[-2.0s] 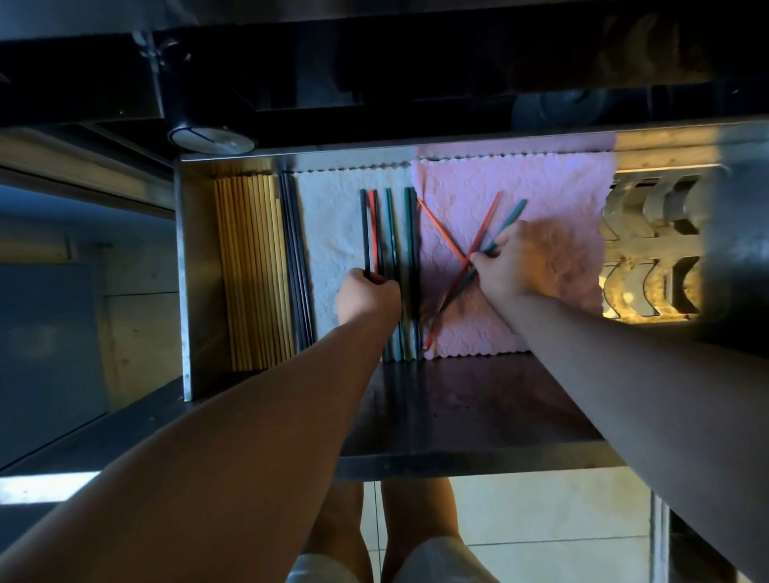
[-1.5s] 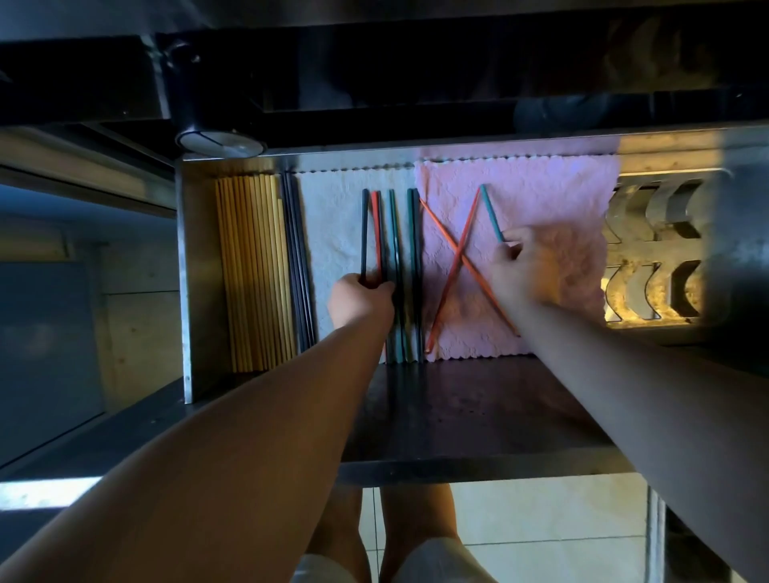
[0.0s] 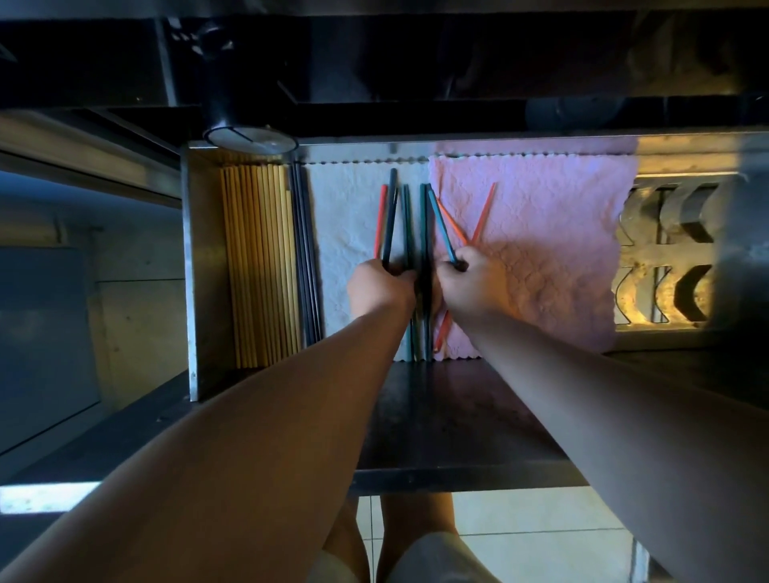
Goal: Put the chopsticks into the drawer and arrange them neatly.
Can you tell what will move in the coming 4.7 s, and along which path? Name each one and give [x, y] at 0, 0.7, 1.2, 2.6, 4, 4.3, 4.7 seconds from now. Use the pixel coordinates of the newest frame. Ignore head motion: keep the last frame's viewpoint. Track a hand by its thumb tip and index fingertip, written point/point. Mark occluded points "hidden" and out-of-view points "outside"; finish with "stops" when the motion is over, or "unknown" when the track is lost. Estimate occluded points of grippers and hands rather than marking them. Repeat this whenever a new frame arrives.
red chopstick: [376, 258] [376, 258] [376, 258] [410, 252] [409, 268] stops
light teal chopstick: [455, 264] [417, 255] [476, 240] [463, 253] [360, 266] stops
dark chopstick: [386, 258] [349, 249] [391, 254] [387, 253] [318, 265] hidden hidden
green chopstick: [408, 267] [353, 258] [399, 264] [395, 257] hidden hidden hidden
green chopstick: [412, 270] [410, 269] [469, 239] [459, 253] hidden hidden hidden
dark green chopsticks: [427, 272] [427, 272] [427, 272] [455, 265] [343, 275] stops
left hand: [412, 270]/[402, 277] [353, 256]/[361, 267] [414, 269]/[414, 273] [402, 252]/[403, 270] [317, 309]/[303, 278] [311, 311]/[324, 241] [298, 322]/[316, 254]
right hand: [445, 260]/[442, 267] [407, 260]/[413, 254] [472, 234]/[469, 240] [454, 253]/[446, 255] [368, 271]/[373, 255] [349, 267]/[351, 245] [358, 254]/[355, 240]

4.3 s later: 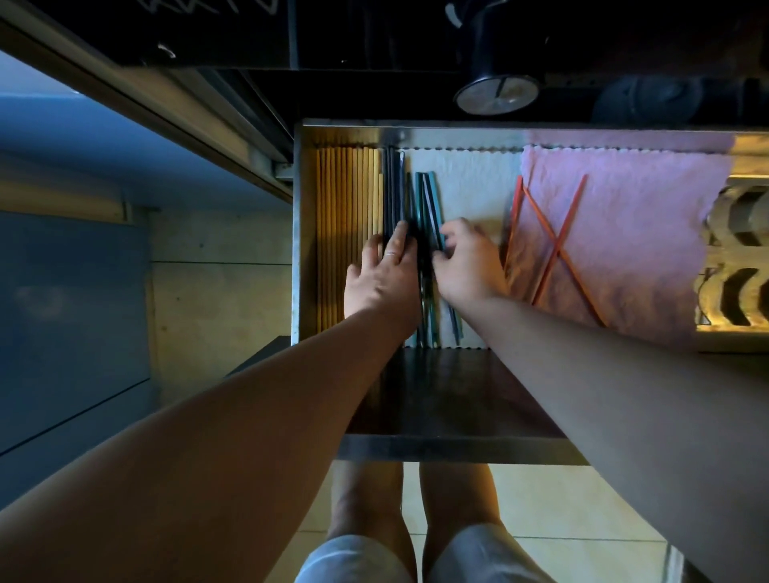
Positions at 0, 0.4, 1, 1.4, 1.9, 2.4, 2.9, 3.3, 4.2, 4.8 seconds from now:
dark green chopsticks: [428, 260] [428, 260] [428, 260] [428, 260] [428, 260] [428, 260] [428, 260] [428, 260] [444, 257] [445, 259]
left hand: [400, 292]/[417, 224] [386, 303]/[409, 236] [385, 296]/[411, 255] [391, 306]/[421, 262] [387, 293]/[404, 238] [389, 291]/[409, 229] [388, 292]/[420, 235] [387, 295]/[419, 239] [389, 297]/[425, 246] [383, 299]/[423, 252]
right hand: [439, 251]/[439, 230] [448, 239]/[444, 225] [436, 225]/[452, 229] [446, 231]/[448, 232] [416, 242]/[419, 254] [431, 248]/[421, 247] [438, 253]/[433, 249] [444, 256]/[435, 250] [429, 242]/[432, 243] [428, 251]/[435, 250]

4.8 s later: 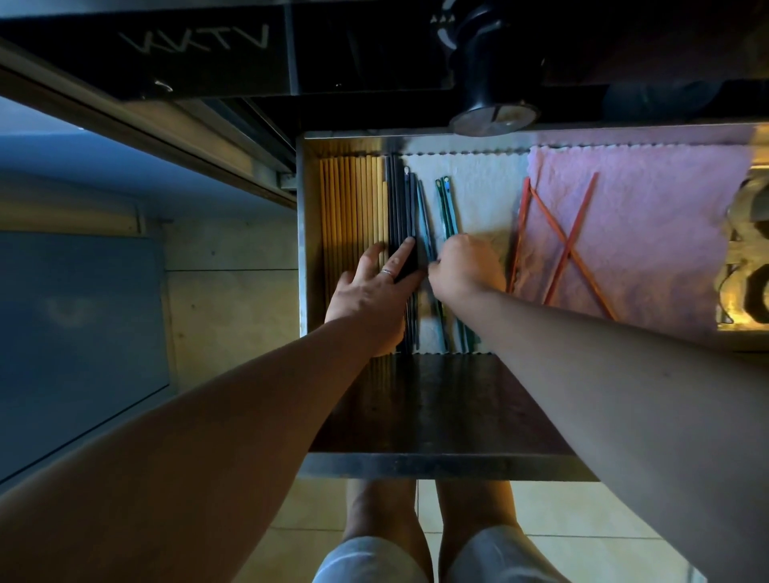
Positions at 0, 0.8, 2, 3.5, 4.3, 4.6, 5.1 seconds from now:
light teal chopstick: [460, 257] [460, 257] [460, 257] [476, 256] [430, 261] stops
left hand: [391, 308]/[430, 259] [394, 306]/[420, 242] [395, 309]/[435, 260] [405, 310]/[445, 259] [404, 296]/[420, 242] [414, 301]/[443, 243] [405, 305]/[432, 244]
right hand: [435, 257]/[442, 256] [437, 248]/[438, 250] [441, 251]/[452, 255] [474, 245]/[482, 244] [446, 246]/[445, 257] [461, 250]/[455, 250] [472, 245]/[481, 236]

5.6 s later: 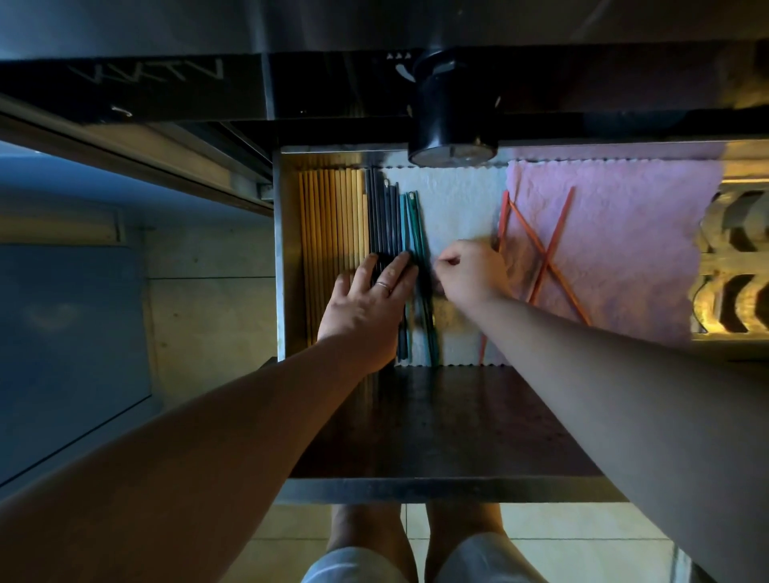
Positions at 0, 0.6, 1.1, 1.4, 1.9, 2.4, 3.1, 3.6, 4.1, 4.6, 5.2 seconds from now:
red chopstick: [496, 269] [496, 269] [496, 269] [496, 269] [494, 276] [475, 274] [434, 280] stops
red chopstick: [543, 267] [543, 267] [543, 267] [543, 267] [543, 267] [544, 271] [458, 268] [437, 273] stops
orange-red chopstick: [555, 272] [555, 272] [555, 272] [555, 272] [555, 272] [555, 272] [555, 272] [555, 272] [555, 272] [547, 259] [450, 276]
left hand: [390, 315]/[415, 254] [397, 319]/[420, 257] [430, 310]/[447, 257] [498, 292]/[488, 273] [485, 280]/[478, 265] [481, 280]/[471, 276] [415, 284]/[410, 271] [397, 307]/[415, 250] [412, 316]/[444, 260] [408, 325]/[443, 267] [400, 327]/[425, 269]
right hand: [442, 258]/[437, 264] [448, 274]/[434, 271] [536, 275]/[522, 272] [578, 270]/[577, 269] [555, 263]/[556, 264] [539, 271]/[539, 275] [466, 266]/[467, 273] [454, 281]/[441, 282] [546, 261]/[558, 239] [544, 249]/[548, 243] [467, 254]/[456, 264]

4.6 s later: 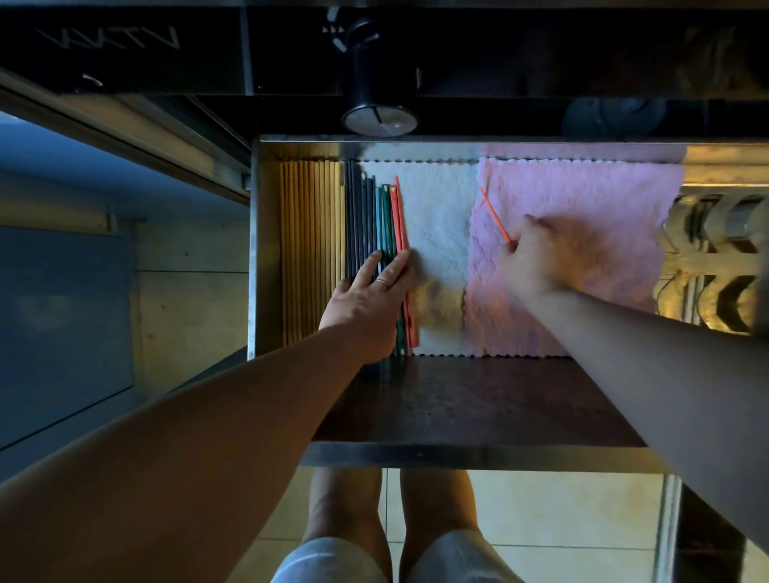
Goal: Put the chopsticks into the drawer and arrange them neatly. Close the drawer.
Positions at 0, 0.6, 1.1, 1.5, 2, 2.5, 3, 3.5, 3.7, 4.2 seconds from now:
stainless steel drawer: [529, 299] [529, 299] [529, 299] [529, 299] [529, 299] [529, 299] [529, 299] [529, 299] [602, 191] [609, 155]
orange-red chopstick: [515, 252] [421, 266] [411, 269] [416, 268] [416, 268] [416, 268] [416, 268] [416, 268] [416, 268] hidden
left hand: [380, 312]/[415, 257] [372, 313]/[398, 259] [362, 313]/[380, 251] [372, 341]/[383, 299] [465, 446]/[456, 397] [474, 531]/[462, 510] [484, 494]/[479, 471] [509, 373]/[456, 323] [519, 320]/[464, 266] [530, 216]/[471, 171]
right hand: [512, 243]/[517, 238] [438, 245]/[429, 256] [420, 263]/[414, 256] [440, 280]/[439, 269] [571, 428]/[555, 383] [649, 512]/[636, 525] [643, 456]/[619, 446] [671, 330]/[650, 322] [687, 289]/[659, 265] [708, 181]/[686, 162]

